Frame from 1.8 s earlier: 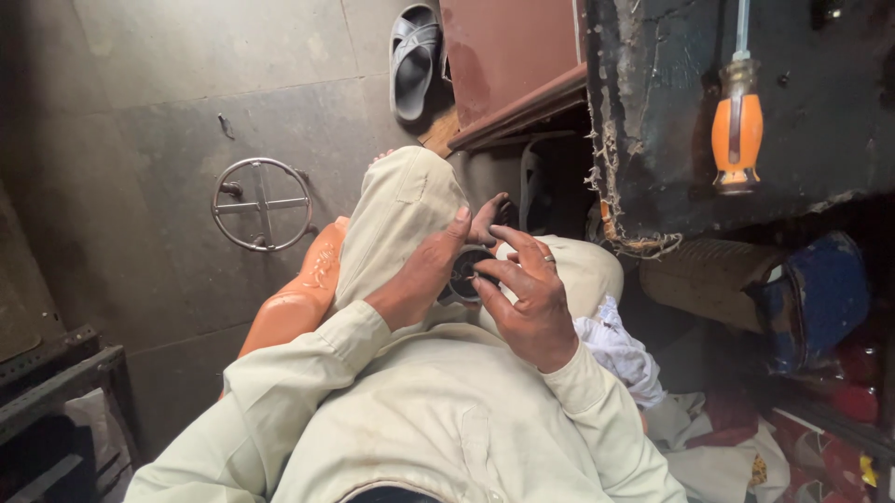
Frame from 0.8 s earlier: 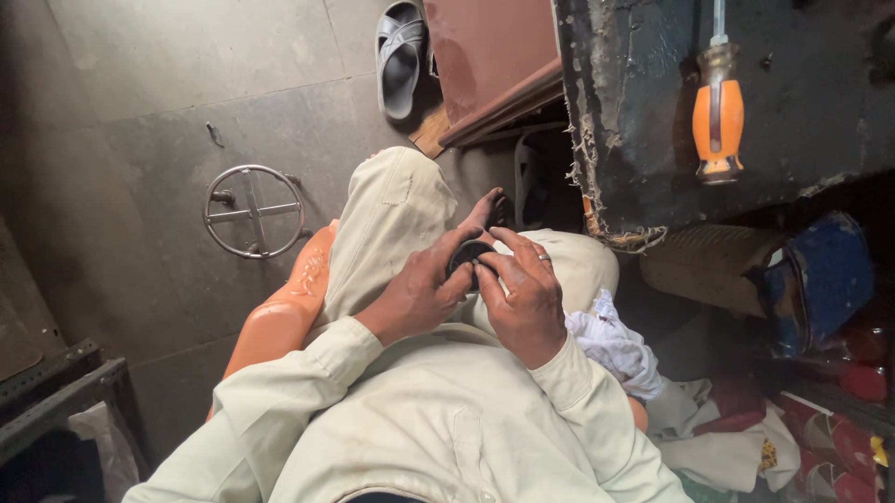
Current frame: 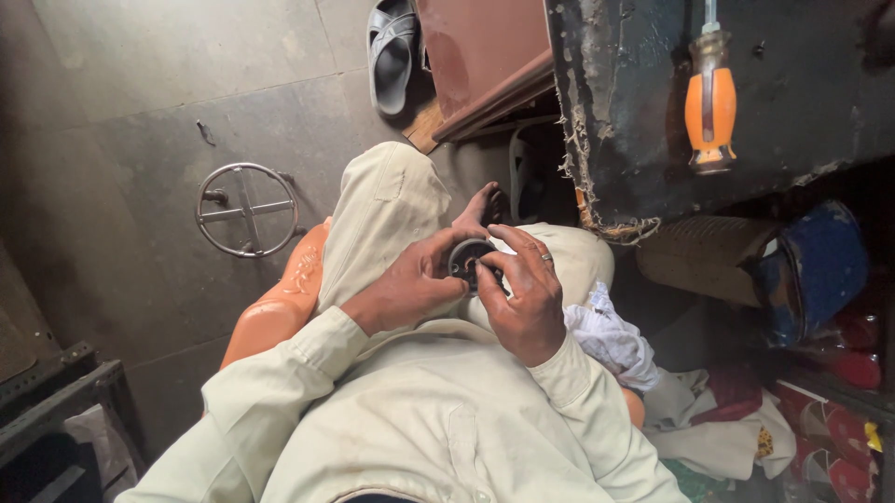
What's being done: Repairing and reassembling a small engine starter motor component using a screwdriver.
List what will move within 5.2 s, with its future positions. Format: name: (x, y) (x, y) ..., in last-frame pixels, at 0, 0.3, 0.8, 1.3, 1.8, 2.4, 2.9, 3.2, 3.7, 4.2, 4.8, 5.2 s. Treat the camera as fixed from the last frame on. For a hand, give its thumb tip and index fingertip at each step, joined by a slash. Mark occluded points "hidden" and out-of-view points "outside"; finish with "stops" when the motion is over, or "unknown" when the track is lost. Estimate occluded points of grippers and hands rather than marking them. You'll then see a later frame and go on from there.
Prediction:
round black starter motor end cap: (473, 263) (474, 265) (471, 264) (473, 265) (473, 263) (464, 269) (467, 271) (464, 270) (467, 276) (463, 279) (471, 267) (424, 284)
left hand: (460, 291)/(490, 245) (469, 285)/(496, 252) (471, 273)/(487, 258) (472, 276)/(480, 247) (465, 281)/(482, 236) (471, 284)/(476, 262) (466, 275)/(481, 250) (465, 271)/(477, 250) (469, 277)/(484, 254) (471, 288)/(484, 261) (471, 280)/(490, 248) (425, 287)/(427, 260)
right hand: (480, 272)/(487, 259) (481, 272)/(487, 260) (487, 274)/(489, 260) (480, 276)/(487, 261) (479, 275)/(485, 264) (483, 282)/(487, 270) (489, 281)/(484, 258) (484, 285)/(480, 270) (484, 281)/(477, 265) (481, 285)/(481, 268) (481, 291)/(487, 275) (590, 299)/(599, 289)

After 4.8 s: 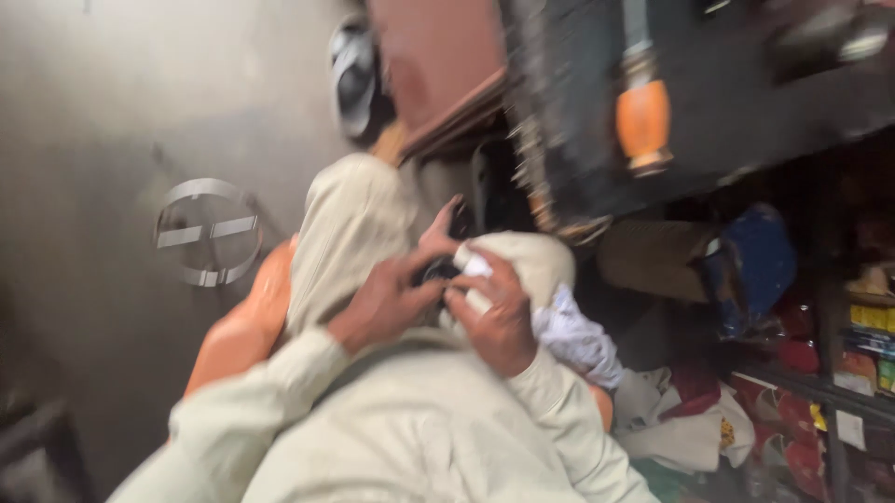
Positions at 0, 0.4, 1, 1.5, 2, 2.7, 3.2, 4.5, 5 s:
round black starter motor end cap: (438, 275) (399, 299) (421, 253) (424, 240) (425, 242) (428, 244) (431, 248) (421, 267) (427, 273)
left hand: (439, 288)/(455, 255) (399, 302)/(399, 275) (429, 259)/(426, 222) (420, 234)/(427, 209) (422, 249)/(424, 211) (416, 264)/(426, 214) (419, 268)/(430, 217) (427, 277)/(437, 265) (422, 282)/(442, 264)
right hand: (450, 297)/(454, 281) (547, 292)/(554, 281) (658, 124)/(664, 129) (690, 217)/(694, 206) (437, 245)/(440, 240) (432, 252)/(436, 248) (432, 250)/(435, 246) (428, 267)/(424, 239) (430, 275)/(432, 242)

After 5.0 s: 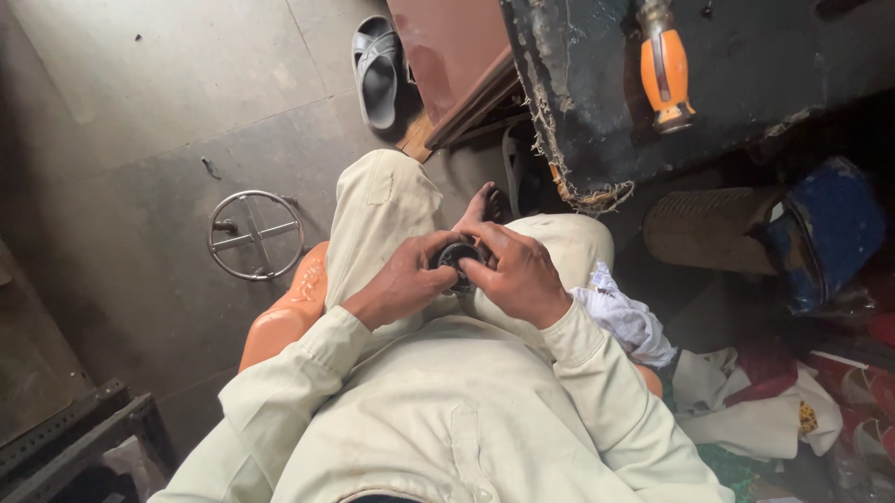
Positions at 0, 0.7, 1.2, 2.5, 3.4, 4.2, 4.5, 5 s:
left hand: (456, 273)/(474, 255) (452, 273)/(468, 250) (454, 262)/(467, 241) (458, 281)/(460, 263) (457, 278)/(460, 264) (461, 276)/(457, 267) (460, 277)/(458, 251) (460, 272)/(459, 250)
right hand: (463, 266)/(463, 234) (469, 264)/(465, 233) (471, 281)/(471, 263) (473, 271)/(465, 264) (476, 280)/(468, 255) (472, 278)/(465, 267) stops

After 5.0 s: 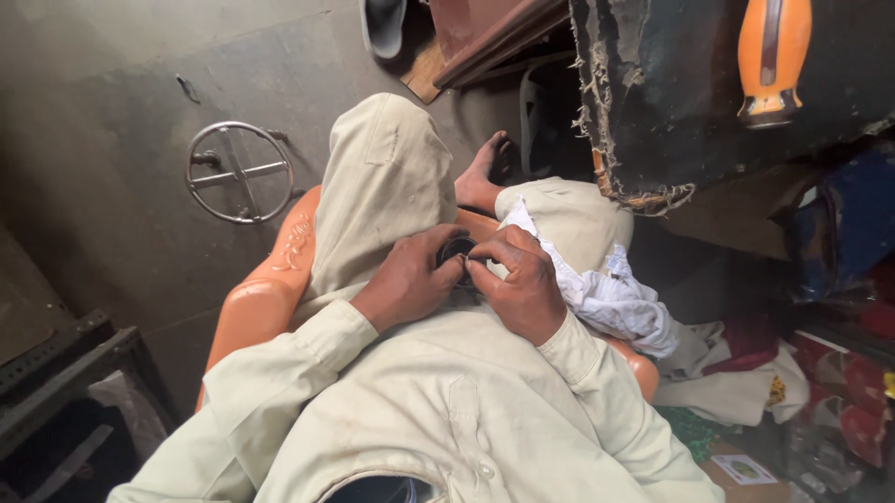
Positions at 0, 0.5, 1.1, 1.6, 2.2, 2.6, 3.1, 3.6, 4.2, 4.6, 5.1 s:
round black starter motor end cap: (459, 260) (438, 230) (421, 243) (424, 246) (424, 242) (422, 240) (424, 241) (423, 245) (431, 238) (433, 231) (423, 241)
left hand: (461, 259)/(462, 234) (428, 245)/(427, 203) (418, 254)/(410, 242) (420, 259)/(412, 248) (418, 256)/(415, 241) (415, 255)/(413, 241) (415, 258)/(413, 243) (411, 262)/(405, 218) (415, 241)/(423, 212) (410, 231)/(405, 222) (414, 238)/(417, 215)
right hand: (474, 267)/(475, 256) (459, 232)/(452, 215) (442, 250)/(436, 232) (439, 252)/(434, 235) (436, 254)/(435, 237) (430, 257)/(432, 239) (433, 252)/(431, 234) (436, 258)/(432, 244) (439, 258)/(433, 247) (435, 260)/(431, 247) (432, 253)/(427, 242)

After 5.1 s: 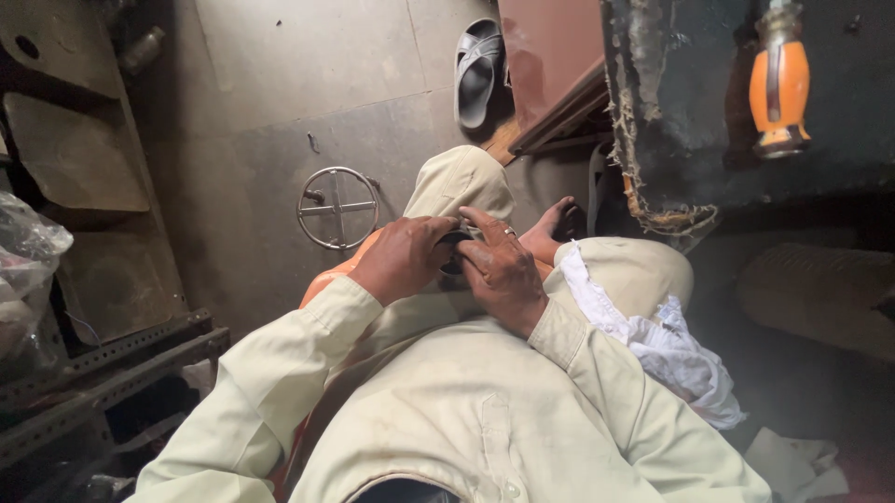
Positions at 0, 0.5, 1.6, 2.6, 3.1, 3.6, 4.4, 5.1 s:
round black starter motor end cap: (456, 251) (454, 252) (457, 248) (449, 245) (445, 243) (445, 244) (445, 243) (435, 246)
left hand: (448, 248)/(453, 229) (445, 251)/(460, 226) (446, 248)/(464, 228) (446, 266)/(440, 264) (443, 256)/(439, 249) (444, 257)/(440, 246) (443, 259)/(437, 245) (442, 256)/(431, 224)
right hand: (463, 262)/(459, 251) (461, 260)/(464, 256) (456, 252)/(458, 245) (455, 252)/(456, 244) (452, 246)/(456, 239) (451, 248)/(462, 241) (449, 245)/(464, 240) (448, 246)/(446, 226)

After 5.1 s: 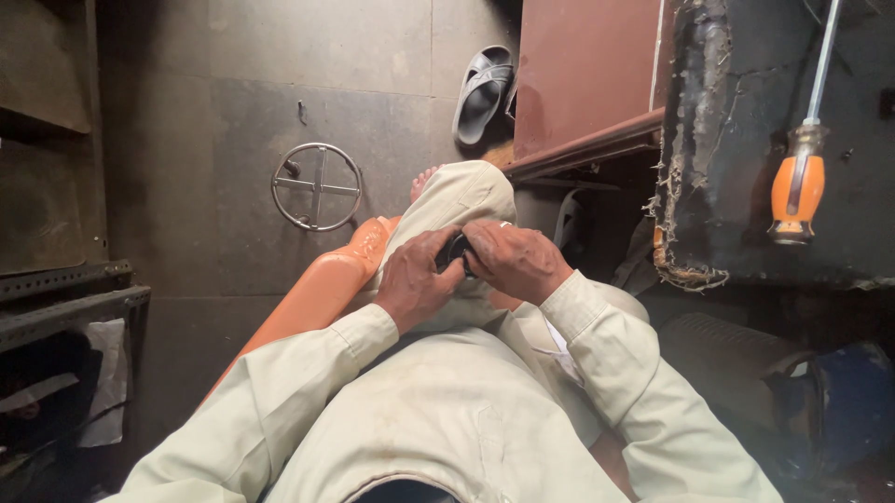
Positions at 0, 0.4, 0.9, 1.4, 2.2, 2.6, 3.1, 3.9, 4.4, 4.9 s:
round black starter motor end cap: (456, 251) (459, 249) (467, 248) (472, 248) (470, 246) (472, 249) (475, 251) (469, 255) (461, 245) (455, 244)
left hand: (461, 263)/(457, 230) (457, 247)/(461, 227) (460, 240)/(466, 226) (466, 239)/(466, 224) (471, 255)/(470, 222) (472, 254)/(469, 227) (467, 251)/(461, 235) (469, 257)/(467, 224) (462, 242)/(448, 212) (453, 239)/(454, 213)
right hand: (469, 255)/(473, 235) (470, 253)/(470, 227) (471, 243)/(470, 221) (475, 247)/(477, 226) (473, 250)/(480, 226) (475, 246)/(477, 232) (475, 240)/(475, 229) (506, 285)/(510, 263) (467, 301)/(473, 250) (456, 291)/(466, 243)

